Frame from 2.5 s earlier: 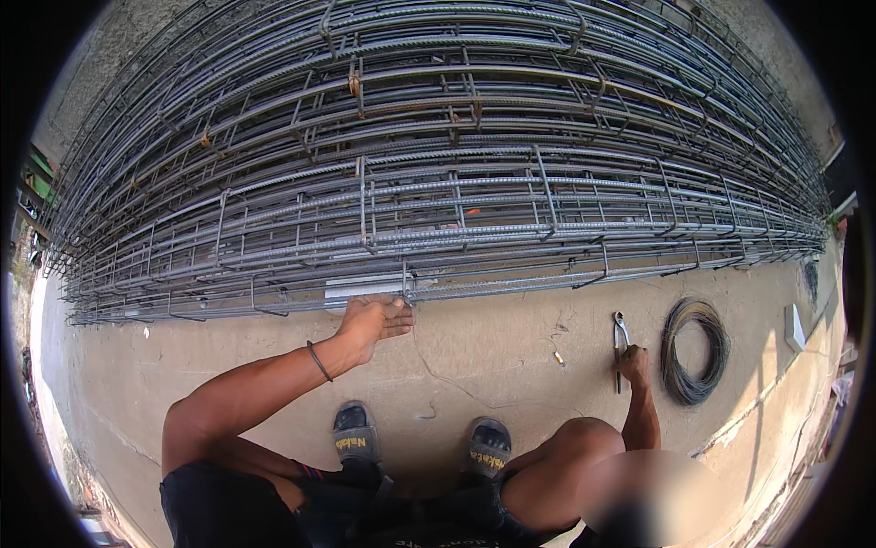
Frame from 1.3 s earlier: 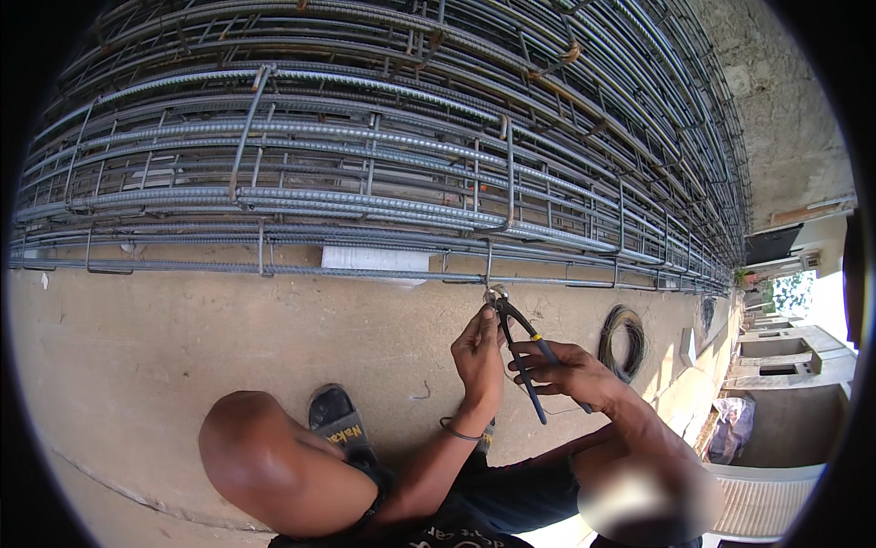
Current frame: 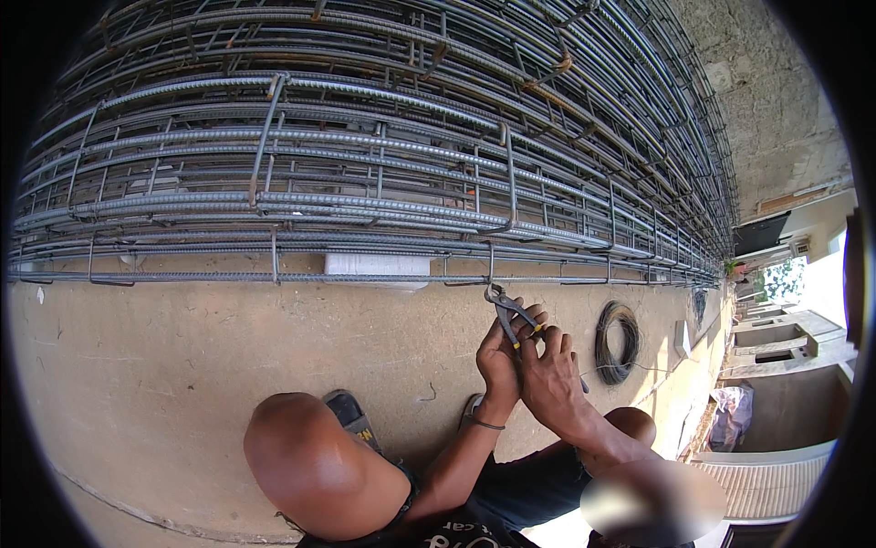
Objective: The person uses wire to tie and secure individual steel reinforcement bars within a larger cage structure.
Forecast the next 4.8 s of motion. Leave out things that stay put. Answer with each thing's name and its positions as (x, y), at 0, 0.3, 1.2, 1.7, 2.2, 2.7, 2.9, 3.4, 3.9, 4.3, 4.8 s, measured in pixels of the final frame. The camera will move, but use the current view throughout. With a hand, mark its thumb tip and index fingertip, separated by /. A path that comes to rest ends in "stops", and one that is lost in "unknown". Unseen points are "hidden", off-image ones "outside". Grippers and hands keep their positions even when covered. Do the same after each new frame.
dark pincers with yellow-banded handles: (521, 333) (533, 321) (527, 330) (542, 349) (530, 329) (537, 313) (539, 323) (527, 347) (530, 347) (521, 342) (525, 334)
thin length of tie wire: (623, 366) (632, 376) (660, 407) (669, 408) hidden hidden hidden (575, 439) (566, 445) (558, 450) (555, 424)
left hand: (493, 319)/(518, 302) (518, 290)/(529, 305) (513, 284)/(537, 288) (530, 294)/(525, 318) (525, 293)/(534, 289) (538, 294)/(540, 287) (537, 292)/(538, 298) (525, 300)/(521, 325) (530, 297)/(527, 319) (509, 313)/(528, 306) (512, 297)/(526, 298)
right hand: (531, 367)/(535, 335) (537, 368)/(542, 343) (549, 371)/(551, 364) (543, 382)/(544, 373) (558, 372)/(560, 361) (573, 335)/(570, 321) (565, 354)/(567, 337) (527, 386)/(540, 387) (536, 386)/(555, 365) (527, 400)/(542, 370) (551, 353)/(549, 360)

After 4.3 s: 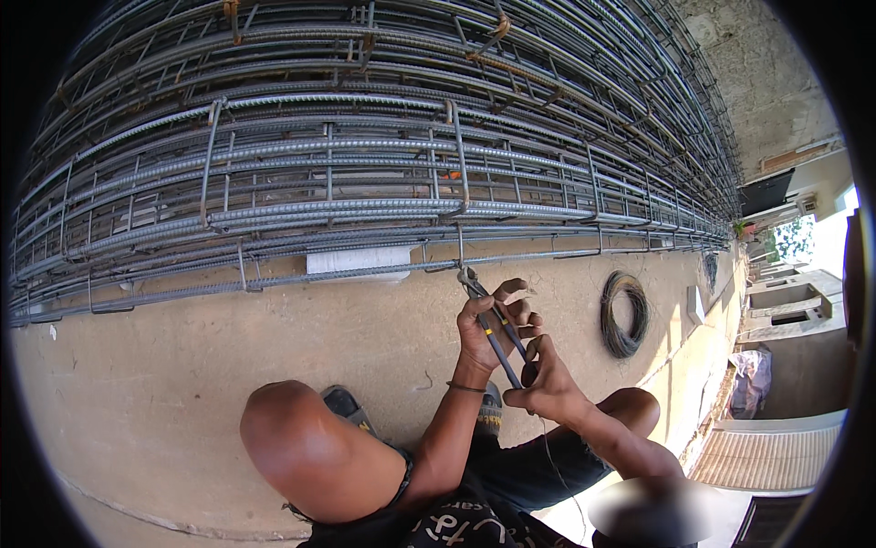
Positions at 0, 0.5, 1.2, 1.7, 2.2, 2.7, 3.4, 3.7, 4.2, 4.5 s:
dark pincers with yellow-banded handles: (497, 326) (502, 317) (501, 334) (509, 309) (514, 340) (473, 340) (509, 353) stops
thin length of tie wire: (546, 438) (544, 410) (544, 412) (594, 381) (531, 350) (595, 310) (502, 376) (501, 373) (483, 369) (483, 358)
left hand: (482, 295)/(504, 286) (486, 279)/(504, 277) (493, 273)/(492, 300) (502, 279)/(512, 283) (470, 290)/(505, 294) (462, 310)/(471, 332) (410, 274)/(387, 260) (410, 271)/(390, 262) (393, 262)/(378, 258) (395, 261)/(382, 257)
right hand: (513, 386)/(528, 353) (534, 334)/(534, 341) (517, 353)/(504, 362) (529, 349)/(548, 321) (555, 385)/(568, 362) (637, 334)/(634, 337) (498, 376)/(493, 378) (503, 376)/(497, 378) (473, 370)/(467, 356) (477, 358)/(472, 351)

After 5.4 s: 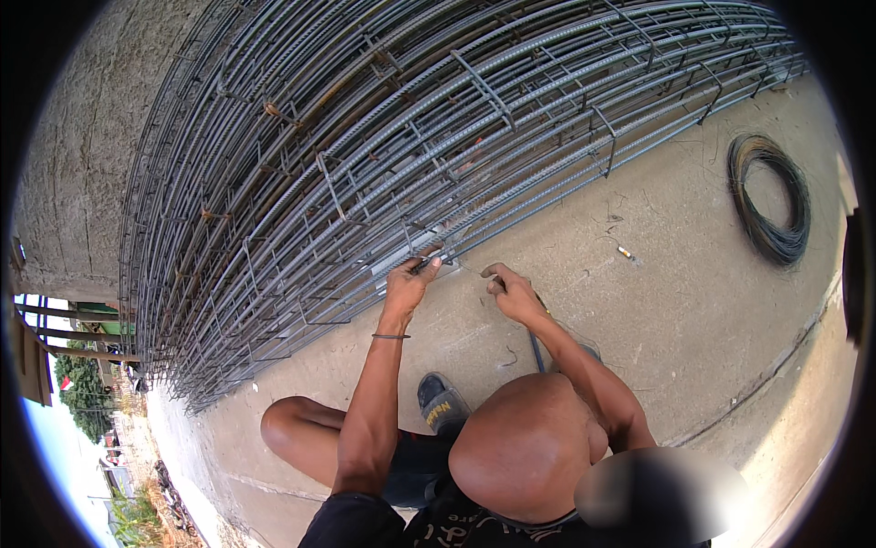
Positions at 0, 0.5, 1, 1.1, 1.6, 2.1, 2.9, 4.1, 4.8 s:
thin length of tie wire: (490, 277) (459, 257) (447, 264) (443, 269) (446, 273) (450, 271) (442, 264) stops
left hand: (437, 263)/(432, 254) (432, 268)/(436, 259) (429, 264)/(434, 261) (432, 266)/(434, 261) (439, 278)/(432, 260) (434, 268)/(431, 264) (422, 254)/(410, 261) (425, 262)/(421, 256) (420, 254)/(420, 252)
right hand: (486, 284)/(484, 277) (453, 255)/(453, 258) (444, 267)/(440, 268) (443, 269)/(438, 269) (446, 268)/(441, 268) (446, 270)/(439, 265) stops

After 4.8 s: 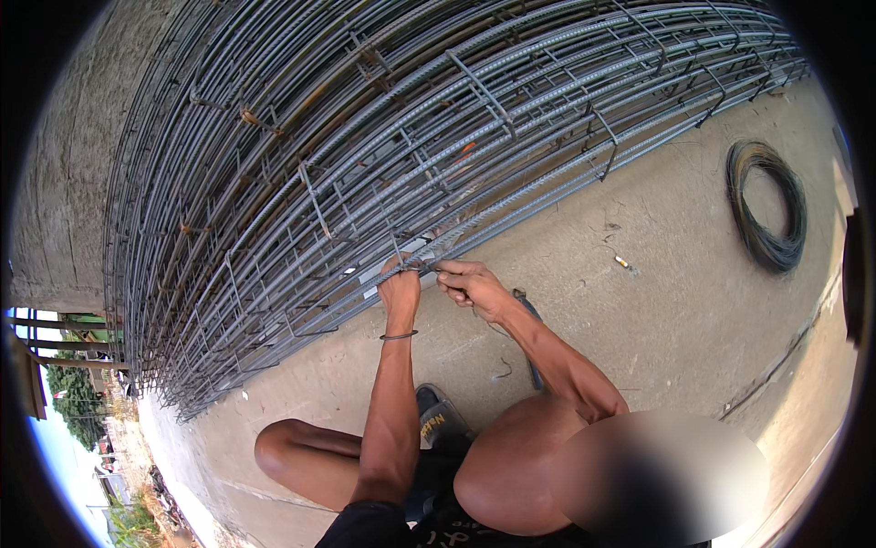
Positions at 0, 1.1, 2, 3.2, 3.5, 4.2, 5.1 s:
left hand: (409, 263)/(409, 261) (426, 282)/(431, 280) (398, 291)/(410, 291) (407, 280)/(411, 282) (414, 271)/(410, 262) (402, 267)/(406, 259) (408, 253)/(414, 245)

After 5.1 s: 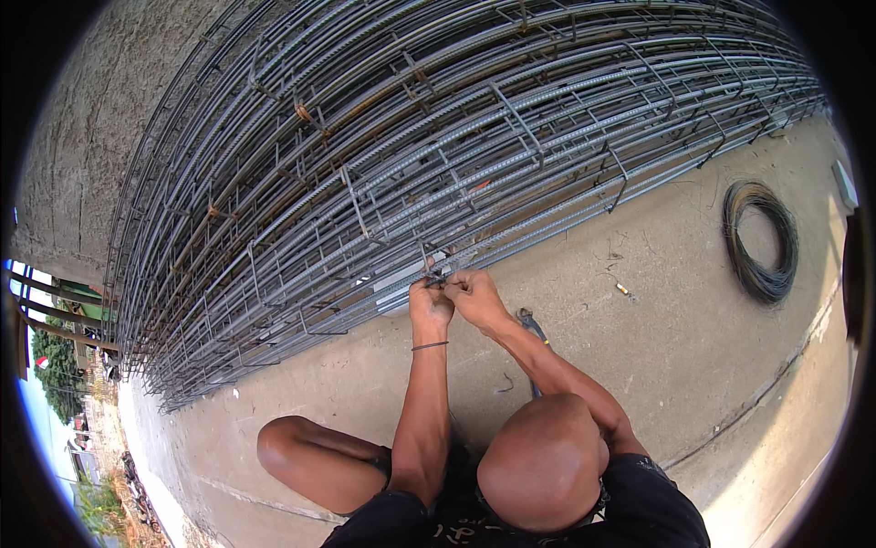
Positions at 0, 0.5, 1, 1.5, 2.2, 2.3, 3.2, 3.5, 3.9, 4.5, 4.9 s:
thin length of tie wire: (446, 284) (444, 285) (447, 285) (447, 287) (443, 287) (444, 287) (448, 289) (450, 298) (438, 308) (436, 354) (447, 351)
left hand: (424, 266)/(430, 259) (425, 281)/(429, 282) (436, 292)/(437, 293) (429, 286)/(429, 281) (423, 283)/(426, 281) (425, 284)/(427, 282) (445, 300)/(444, 290) (450, 304)/(452, 300) (436, 289)/(446, 290) (435, 292)/(437, 293) (435, 286)/(434, 292)
right hand: (448, 288)/(445, 290) (444, 289)/(440, 292) (451, 291)/(448, 295) (452, 293)/(448, 292) (445, 291)/(442, 296) (447, 291)/(443, 296) (451, 286)/(450, 291) (449, 300)/(442, 306) (443, 326)/(433, 310) (447, 292)/(443, 302) (443, 289)/(440, 296)

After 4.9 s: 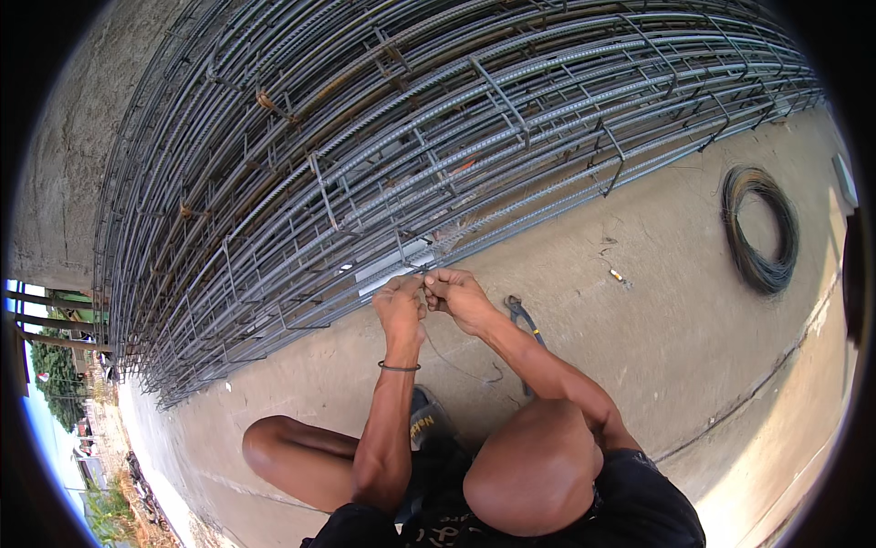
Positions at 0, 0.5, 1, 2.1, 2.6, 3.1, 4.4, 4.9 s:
dark pincers with yellow-banded handles: (527, 327) (527, 327) (527, 327) (527, 327) (531, 333) (538, 330) (529, 302) (469, 311)
thin length of tie wire: (433, 344) (429, 356) (459, 350) (463, 284) (470, 287) (469, 294) (467, 304) (440, 287)
left hand: (419, 276)/(417, 282) (415, 283)/(413, 289) (429, 286)/(431, 276) (425, 261)/(438, 265) (424, 261)/(429, 259) (421, 265)/(431, 263) (420, 277)/(418, 264) (423, 277)/(419, 267)
right hand: (427, 278)/(424, 286) (443, 281)/(441, 278) (436, 275)/(437, 282) (467, 296)/(474, 289) (532, 330)/(555, 314) (537, 355)/(554, 334) (532, 326)/(535, 316) (499, 350)/(466, 316)

